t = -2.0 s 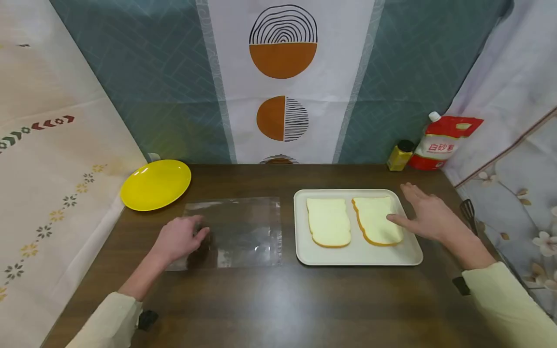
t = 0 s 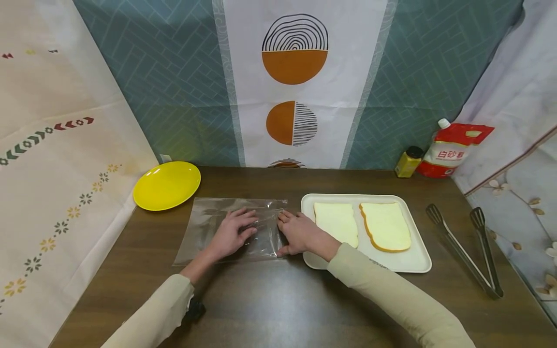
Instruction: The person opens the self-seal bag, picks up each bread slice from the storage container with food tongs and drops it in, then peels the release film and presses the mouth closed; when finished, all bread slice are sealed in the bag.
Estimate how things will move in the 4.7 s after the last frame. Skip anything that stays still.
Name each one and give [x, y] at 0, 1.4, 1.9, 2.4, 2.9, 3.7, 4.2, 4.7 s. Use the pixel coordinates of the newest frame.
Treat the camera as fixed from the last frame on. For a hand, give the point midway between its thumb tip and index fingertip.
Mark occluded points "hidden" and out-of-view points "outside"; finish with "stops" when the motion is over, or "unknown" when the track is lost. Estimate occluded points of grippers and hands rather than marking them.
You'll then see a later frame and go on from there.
metal food tongs: [474, 251] [474, 251] [474, 251] [474, 251] [487, 243] [488, 243] [472, 248] [442, 265]
right hand: [274, 238] [293, 231] [445, 220] [477, 244] [474, 243] [469, 239] [440, 247] [415, 261]

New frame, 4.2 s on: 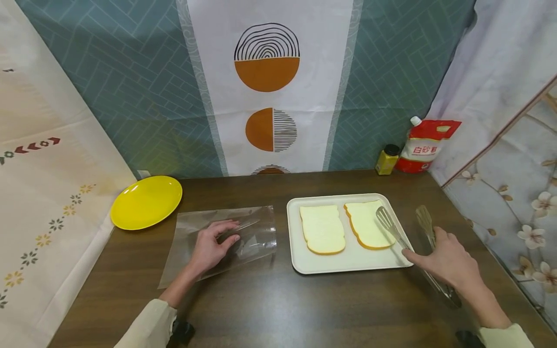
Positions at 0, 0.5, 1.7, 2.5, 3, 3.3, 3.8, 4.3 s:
metal food tongs: [422, 251] [401, 269] [391, 270] [395, 265] [387, 256] [373, 255] [345, 254] [332, 248]
white bread slice: [370, 224] [370, 224] [370, 224] [369, 219] [357, 211] [330, 218] [293, 230] [278, 235]
right hand: [421, 240] [398, 256] [391, 270] [397, 266] [391, 257] [373, 256] [341, 251] [327, 248]

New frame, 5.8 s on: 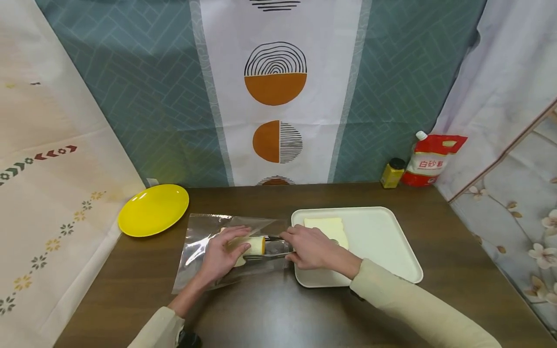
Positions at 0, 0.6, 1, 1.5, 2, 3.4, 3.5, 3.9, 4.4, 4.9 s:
metal food tongs: [284, 246] [280, 245] [275, 245] [271, 247] [271, 246] [261, 246] [261, 247] [261, 247] [257, 245] [274, 243]
white bread slice: [241, 246] [238, 245] [231, 245] [227, 247] [226, 248] [213, 253] stops
left hand: [247, 240] [241, 237] [242, 239] [238, 239] [236, 238] [243, 242] [243, 242] [240, 241] [236, 237] [236, 239]
right hand: [281, 247] [278, 246] [272, 247] [268, 247] [268, 248] [258, 248] [258, 247] [258, 247] [255, 245] [274, 245]

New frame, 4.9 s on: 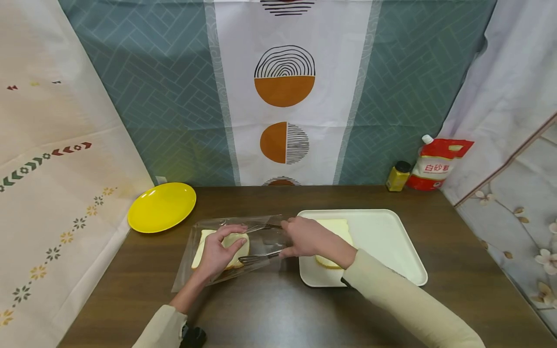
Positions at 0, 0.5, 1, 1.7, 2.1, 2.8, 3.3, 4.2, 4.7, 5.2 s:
metal food tongs: [280, 242] [330, 247] [363, 272] [346, 289] [344, 290] [344, 287] [353, 276] [344, 268] [335, 262] [319, 253]
white bread slice: [332, 241] [332, 241] [332, 241] [332, 241] [332, 241] [334, 236] [331, 231] [293, 243] [280, 246] [265, 245]
right hand: [280, 244] [328, 248] [361, 274] [343, 287] [339, 286] [340, 289] [353, 284] [342, 272] [333, 264] [317, 256]

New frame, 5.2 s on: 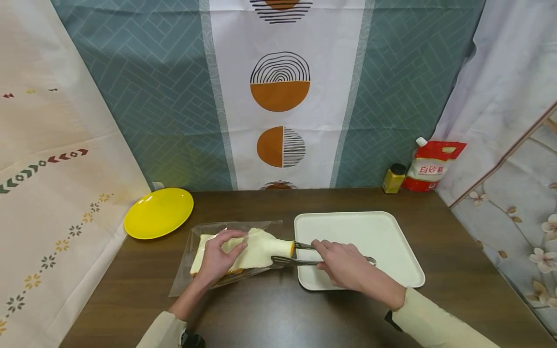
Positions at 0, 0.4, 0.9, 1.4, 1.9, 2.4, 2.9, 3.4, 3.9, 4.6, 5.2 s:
metal food tongs: [317, 255] [299, 252] [284, 250] [272, 250] [264, 249] [265, 247] [263, 246] [263, 247] [268, 248] [341, 249] [417, 248]
white bread slice: [262, 248] [247, 248] [235, 248] [224, 249] [219, 250] stops
right hand: [314, 258] [297, 254] [282, 252] [272, 251] [266, 249] [265, 248] [263, 246] [264, 250] [270, 249] [336, 250] [416, 250]

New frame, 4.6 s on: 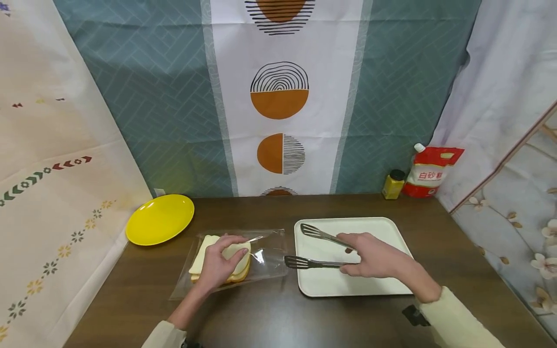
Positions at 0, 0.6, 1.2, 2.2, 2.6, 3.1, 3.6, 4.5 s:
metal food tongs: [339, 252] [415, 252] [452, 264] [452, 268] stops
right hand: [336, 255] [416, 255] [454, 260] [455, 267] [455, 270] [461, 261] [362, 272] [259, 281]

